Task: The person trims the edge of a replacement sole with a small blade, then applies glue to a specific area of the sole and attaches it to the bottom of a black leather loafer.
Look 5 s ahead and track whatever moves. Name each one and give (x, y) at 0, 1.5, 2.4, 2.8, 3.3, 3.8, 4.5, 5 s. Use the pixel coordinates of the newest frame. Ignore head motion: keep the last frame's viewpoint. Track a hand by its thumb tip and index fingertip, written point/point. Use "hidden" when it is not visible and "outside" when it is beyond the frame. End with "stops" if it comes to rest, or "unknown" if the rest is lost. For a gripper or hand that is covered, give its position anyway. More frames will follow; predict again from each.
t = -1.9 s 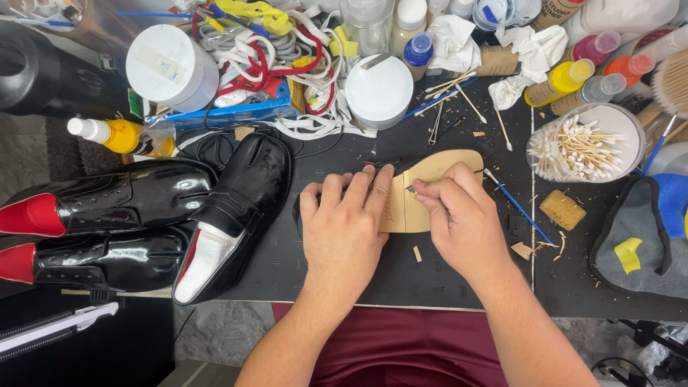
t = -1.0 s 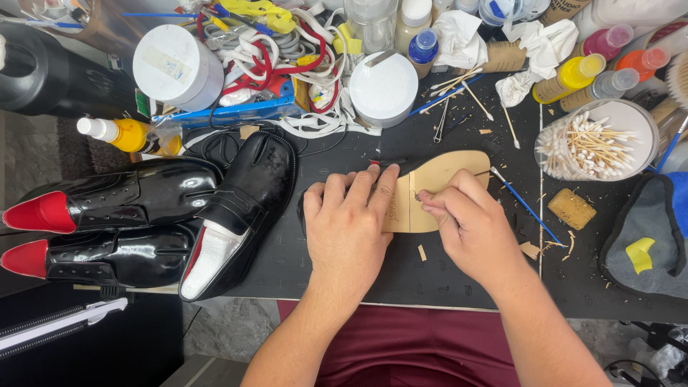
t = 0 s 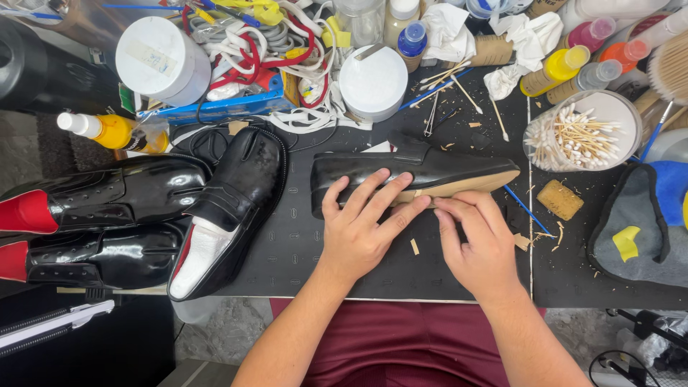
black loafer with tan sole: (409, 180) (391, 186) (379, 170) (380, 172) (382, 173) (380, 171) (382, 179) (382, 179)
small yellow craft knife: (439, 201) (497, 171) (422, 172) (408, 171) (408, 175) (430, 192) (436, 183) (434, 185)
left hand: (402, 212)/(425, 196) (380, 225)/(371, 143) (376, 211)/(371, 128) (373, 205)/(373, 131) (373, 208)/(375, 132) (376, 214)/(372, 130) (383, 193)/(375, 137) (383, 197)/(375, 137)
right hand: (440, 211)/(440, 204) (497, 178)/(502, 173) (410, 171)/(415, 163) (408, 176)/(412, 172) (410, 183)/(411, 176) (424, 185)/(425, 179) (426, 177)/(427, 167) (421, 181)/(422, 171)

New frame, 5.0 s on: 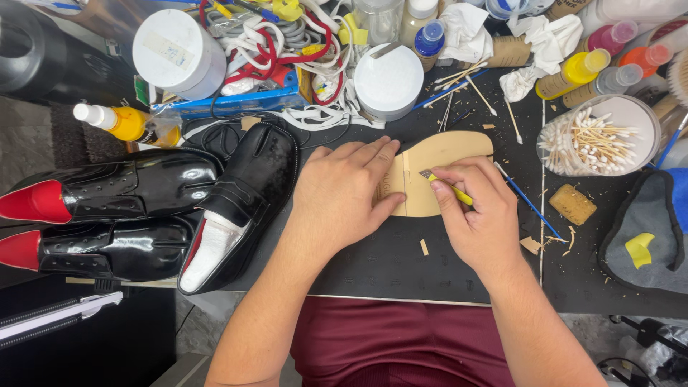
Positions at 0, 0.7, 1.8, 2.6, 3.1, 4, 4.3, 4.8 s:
black loafer with tan sole: (398, 181) (398, 181) (422, 167) (424, 169) stops
small yellow craft knife: (449, 188) (419, 181) (447, 193) (458, 183) (448, 177) (446, 179) (447, 180) (445, 186)
left hand: (398, 199)/(392, 139) (391, 192)/(393, 143) (412, 188)/(423, 149) (415, 162)/(426, 138) (415, 156)/(428, 135) (416, 157)/(428, 135) (418, 161)/(428, 136) (408, 176)/(428, 165)
right hand: (437, 184)/(438, 174) (425, 190)/(425, 187) (445, 193)/(452, 193) (450, 177)/(455, 179) (447, 178)/(453, 176) (444, 183)/(460, 185) (449, 188)/(455, 186) (447, 193)/(448, 186)

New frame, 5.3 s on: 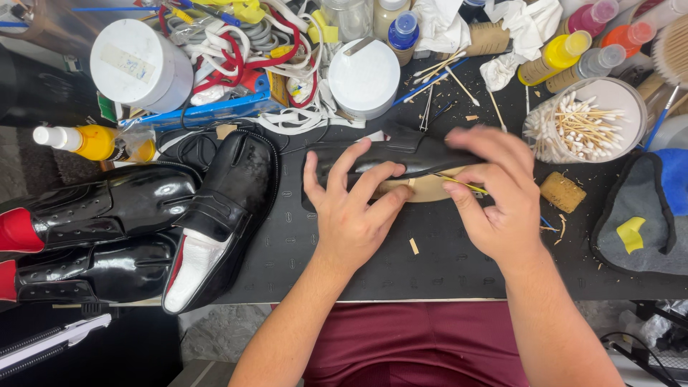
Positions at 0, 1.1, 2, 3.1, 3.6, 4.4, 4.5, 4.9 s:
black loafer with tan sole: (409, 164) (390, 180) (396, 178) (394, 178) (395, 183) (392, 198) (392, 198) (386, 186)
small yellow craft knife: (464, 184) (452, 167) (459, 151) (468, 147) (485, 153) (505, 180) (505, 180) (434, 182)
left hand: (411, 188)/(411, 190) (382, 188)/(380, 181) (390, 176)/(389, 176) (378, 234)/(378, 190) (383, 218)/(388, 138) (375, 240)/(369, 155) (377, 240)/(370, 155) (378, 221)/(374, 143)
right hand: (441, 182)/(458, 177) (434, 169)/(445, 159) (441, 154)/(448, 149) (450, 151)/(457, 145) (465, 156)/(478, 147) (495, 179)/(498, 170) (492, 176)/(496, 168) (438, 189)/(434, 172)

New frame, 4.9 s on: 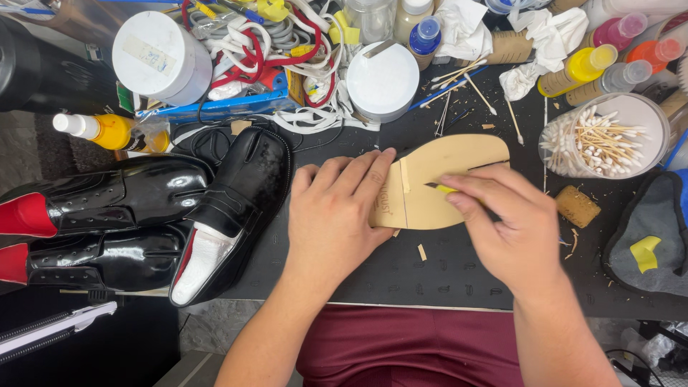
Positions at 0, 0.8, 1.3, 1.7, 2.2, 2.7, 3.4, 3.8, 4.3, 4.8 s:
small yellow craft knife: (448, 190) (433, 190) (441, 201) (445, 210) (435, 198) (430, 200) (430, 203) (431, 204) (431, 206) (436, 208)
right hand: (452, 197)/(449, 181) (439, 198)/(430, 182) (430, 199)/(431, 189) (432, 201)/(433, 196) (430, 202)/(432, 204) (430, 205)/(433, 207) (429, 212)/(430, 211) (432, 214)/(433, 216) (435, 217)/(435, 221) (442, 217)/(438, 206)

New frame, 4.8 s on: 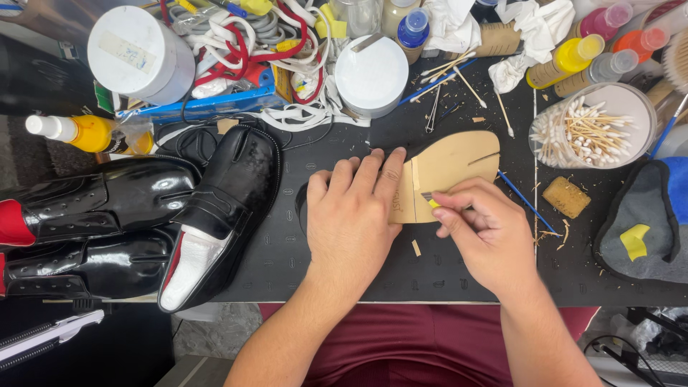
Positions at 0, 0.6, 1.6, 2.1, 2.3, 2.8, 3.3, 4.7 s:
small yellow craft knife: (434, 203) (464, 211) (450, 202) (450, 202) (450, 202) (446, 202) (432, 198) (434, 196)
left hand: (392, 222)/(397, 148) (388, 223)/(387, 151) (407, 219)/(385, 147) (406, 220)/(389, 146) (408, 220)/(389, 145) (404, 221)/(392, 145) (395, 227)/(396, 146) (397, 228)/(399, 147)
right hand: (440, 212)/(436, 201) (466, 217)/(467, 210) (437, 199)/(435, 187) (438, 199)/(437, 189) (438, 200)/(437, 190) (438, 201)/(438, 193) (440, 213)/(431, 197) (437, 204)/(440, 201)

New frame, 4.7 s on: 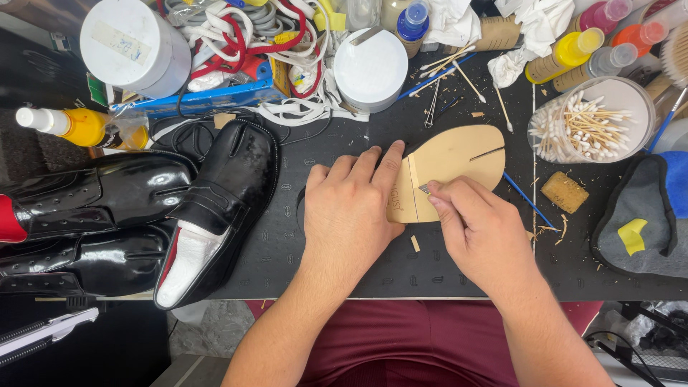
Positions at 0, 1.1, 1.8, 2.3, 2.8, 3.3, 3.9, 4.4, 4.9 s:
small yellow craft knife: (431, 192) (432, 197) (426, 206) (434, 195) (437, 201) (430, 200) (432, 201) (427, 197) (428, 202)
right hand: (434, 200)/(437, 197) (440, 208)/(433, 199) (444, 223)/(427, 205) (439, 200)/(436, 189) (436, 206)/(438, 190) (434, 208)/(434, 200) (432, 210)/(430, 201) (427, 210)/(428, 206) (426, 207)/(427, 204)

